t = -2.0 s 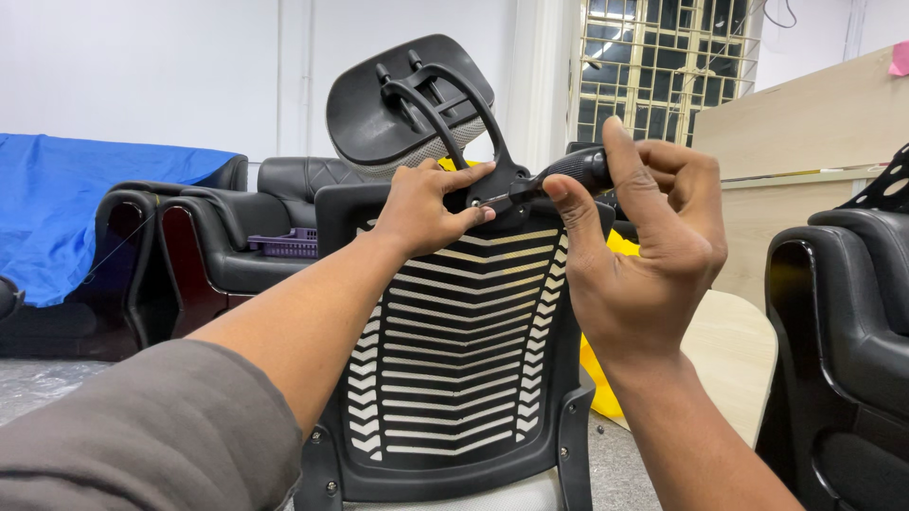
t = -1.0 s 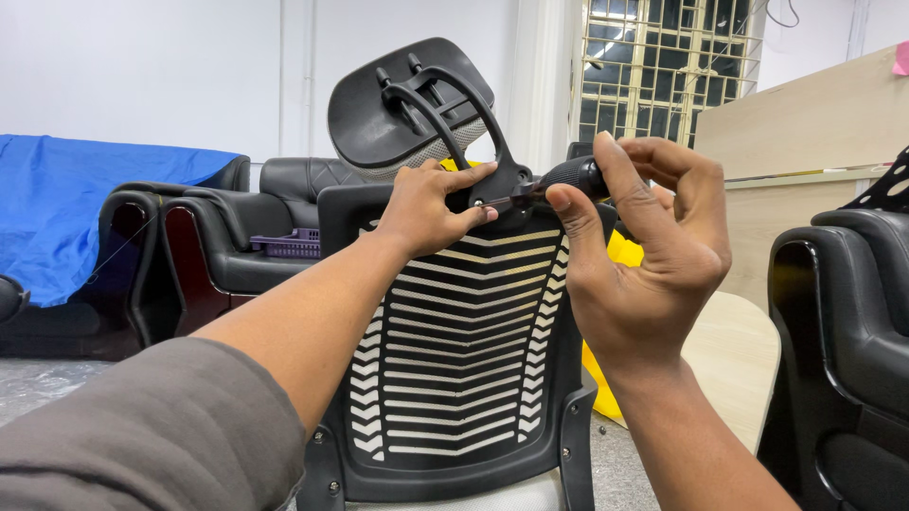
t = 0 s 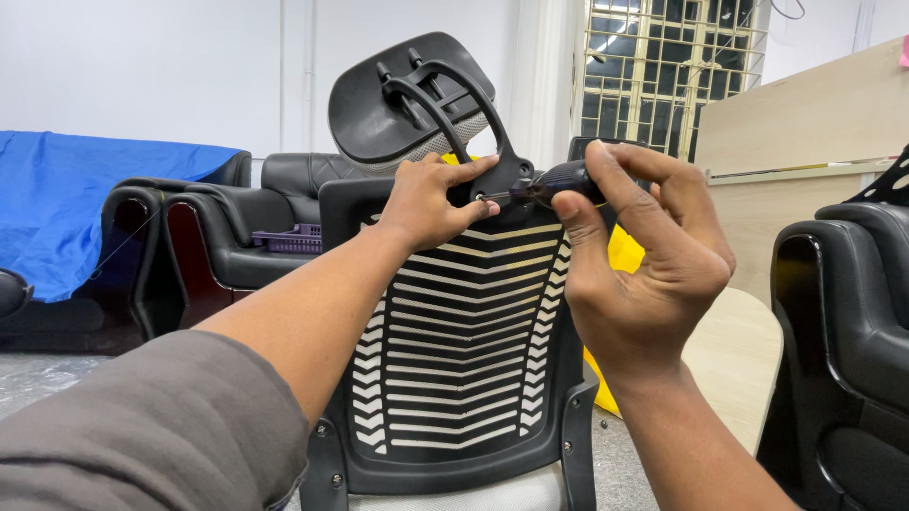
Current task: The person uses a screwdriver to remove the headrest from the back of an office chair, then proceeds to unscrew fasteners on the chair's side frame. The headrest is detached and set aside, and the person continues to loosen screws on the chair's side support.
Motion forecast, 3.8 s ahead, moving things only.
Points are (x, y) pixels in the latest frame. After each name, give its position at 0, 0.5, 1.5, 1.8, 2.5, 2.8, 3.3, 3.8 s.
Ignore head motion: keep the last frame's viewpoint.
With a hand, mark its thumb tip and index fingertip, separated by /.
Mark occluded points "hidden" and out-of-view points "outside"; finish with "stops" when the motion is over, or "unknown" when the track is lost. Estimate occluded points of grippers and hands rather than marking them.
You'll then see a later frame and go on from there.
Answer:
right hand: (564, 192)/(589, 148) (551, 200)/(577, 152) (559, 185)/(595, 139) (552, 178)/(586, 139) (556, 182)/(586, 138) (574, 190)/(588, 140) (566, 191)/(583, 141) (566, 188)/(583, 145)

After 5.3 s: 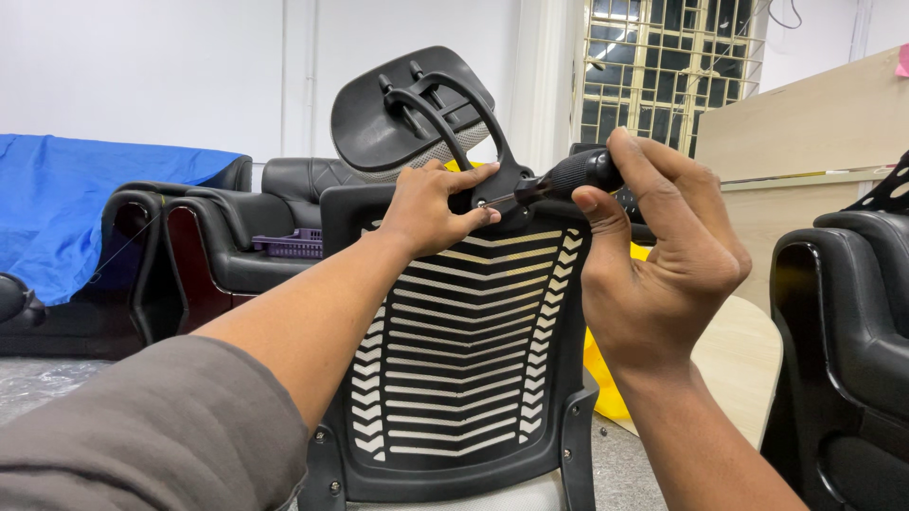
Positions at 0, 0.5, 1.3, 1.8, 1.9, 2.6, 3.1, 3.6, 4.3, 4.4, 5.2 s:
black-handled screwdriver: (568, 176) (566, 180) (564, 178) (558, 188) (554, 188) (551, 195) (559, 185) (556, 186) (555, 196) (562, 195) (578, 206)
right hand: (583, 178)/(612, 133) (565, 192)/(592, 151) (576, 189)/(594, 139) (571, 205)/(582, 158) (567, 203)/(582, 154) (545, 202)/(567, 156) (560, 198)/(581, 153) (562, 205)/(575, 151) (553, 209)/(580, 169) (554, 211)/(591, 176) (569, 213)/(621, 198)

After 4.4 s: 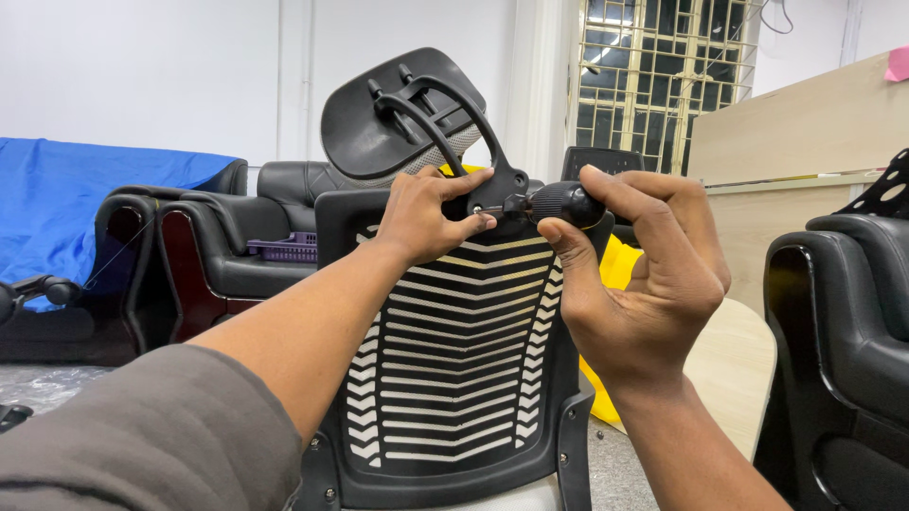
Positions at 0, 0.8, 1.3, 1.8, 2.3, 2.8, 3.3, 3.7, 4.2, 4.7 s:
black-handled screwdriver: (554, 203) (570, 214) (581, 208) (620, 232) (557, 282) (527, 290) (521, 295) (521, 311) (527, 323) (527, 340)
black headrest with bracket: (418, 131) (430, 121) (419, 127) (420, 121) (430, 120) (433, 119) (457, 112) (431, 136) (478, 187) (472, 190)
small silver screw: (477, 209) (477, 209) (477, 209) (473, 212) (472, 212) (472, 211) hidden hidden hidden (485, 249)
left hand: (492, 225)/(488, 173) (492, 228)/(497, 181) (491, 227)/(491, 176) (487, 227)/(491, 176) (484, 225)/(493, 180) (484, 219)/(495, 177) (479, 220)/(496, 180) (486, 240)/(498, 187) (490, 233)/(444, 175) (472, 246)/(478, 257)
right hand: (546, 218)/(582, 184) (561, 220)/(613, 205) (593, 210)/(637, 190) (708, 213)/(698, 222) (558, 198)/(546, 219) (508, 203)/(501, 225) (503, 208)/(492, 234) (503, 218)/(499, 231) (521, 224)/(519, 248) (517, 247)/(514, 266)

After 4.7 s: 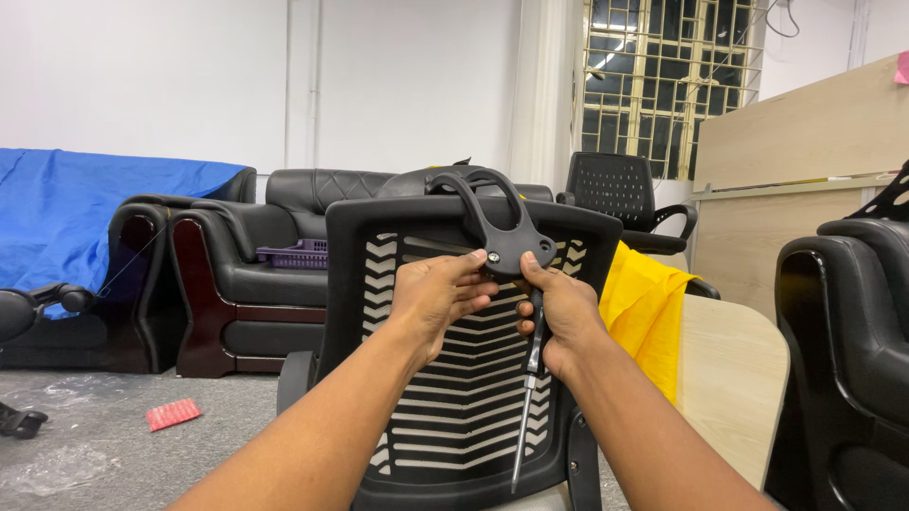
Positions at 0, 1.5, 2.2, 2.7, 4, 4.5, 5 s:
black-handled screwdriver: (535, 348) (536, 272) (552, 348) (548, 341) (721, 435) hidden hidden
left hand: (480, 254)/(486, 265) (484, 250)/(493, 268) (493, 247)/(505, 261) (494, 241)/(509, 264) (508, 261)/(512, 262) (506, 277)/(510, 271) (505, 277)/(509, 275)
right hand: (525, 255)/(522, 274) (492, 258)/(500, 264) (498, 254)/(498, 269) (497, 251)/(499, 267) (701, 446)/(706, 451) unknown

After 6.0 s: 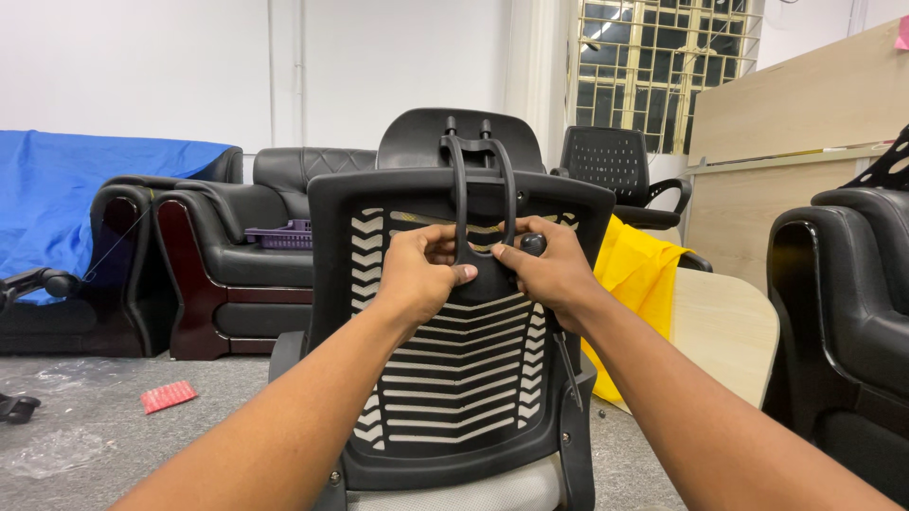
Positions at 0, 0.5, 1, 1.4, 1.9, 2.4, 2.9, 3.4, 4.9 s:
black-handled screwdriver: (554, 324) (554, 305) (587, 278) (669, 332) (791, 434) outside outside outside (662, 382)
black headrest with bracket: (469, 170) (477, 143) (540, 95) (646, 154) (772, 261) outside outside outside outside
left hand: (474, 271)/(472, 234) (480, 247)/(481, 209) (513, 213)/(516, 174) (590, 260)/(592, 215) (714, 351)/(710, 302) (784, 475)/(757, 412) (774, 508)/(754, 452) outside/(776, 492) (584, 458)/(564, 427)
right hand: (494, 249)/(499, 231) (503, 226)/(508, 209) (542, 196)/(549, 180) (624, 245)/(634, 225) (742, 334)/(752, 316) (869, 487)/(885, 476) outside outside (624, 386)/(643, 355)

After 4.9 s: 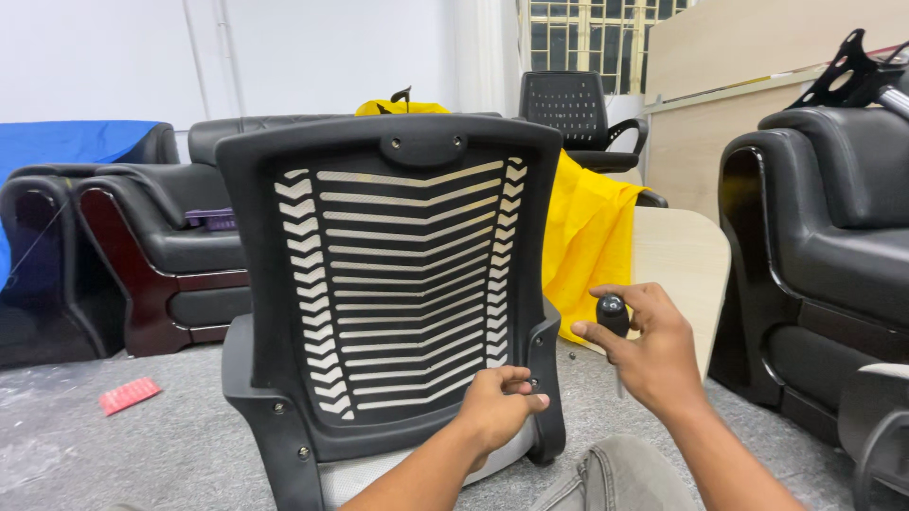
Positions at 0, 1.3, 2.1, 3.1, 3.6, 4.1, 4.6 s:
black-handled screwdriver: (614, 321) (449, 410) (452, 426) (439, 461) (423, 477) (428, 492) (426, 499)
office chair with slatted back: (398, 312) (407, 315) (407, 318) (436, 321) (434, 319) (427, 320) (418, 322)
left hand: (545, 403)/(527, 375) (298, 422)/(233, 428) (293, 426)/(238, 436) (333, 442)/(303, 448) (332, 440)/(314, 442) (330, 442)/(314, 439) (344, 469)/(309, 438)
right hand: (576, 329)/(595, 297) (468, 402)/(461, 414) (467, 418)/(449, 427) (459, 456)/(437, 473) (446, 478)/(422, 479) (444, 497)/(418, 500) (438, 506)/(414, 507)

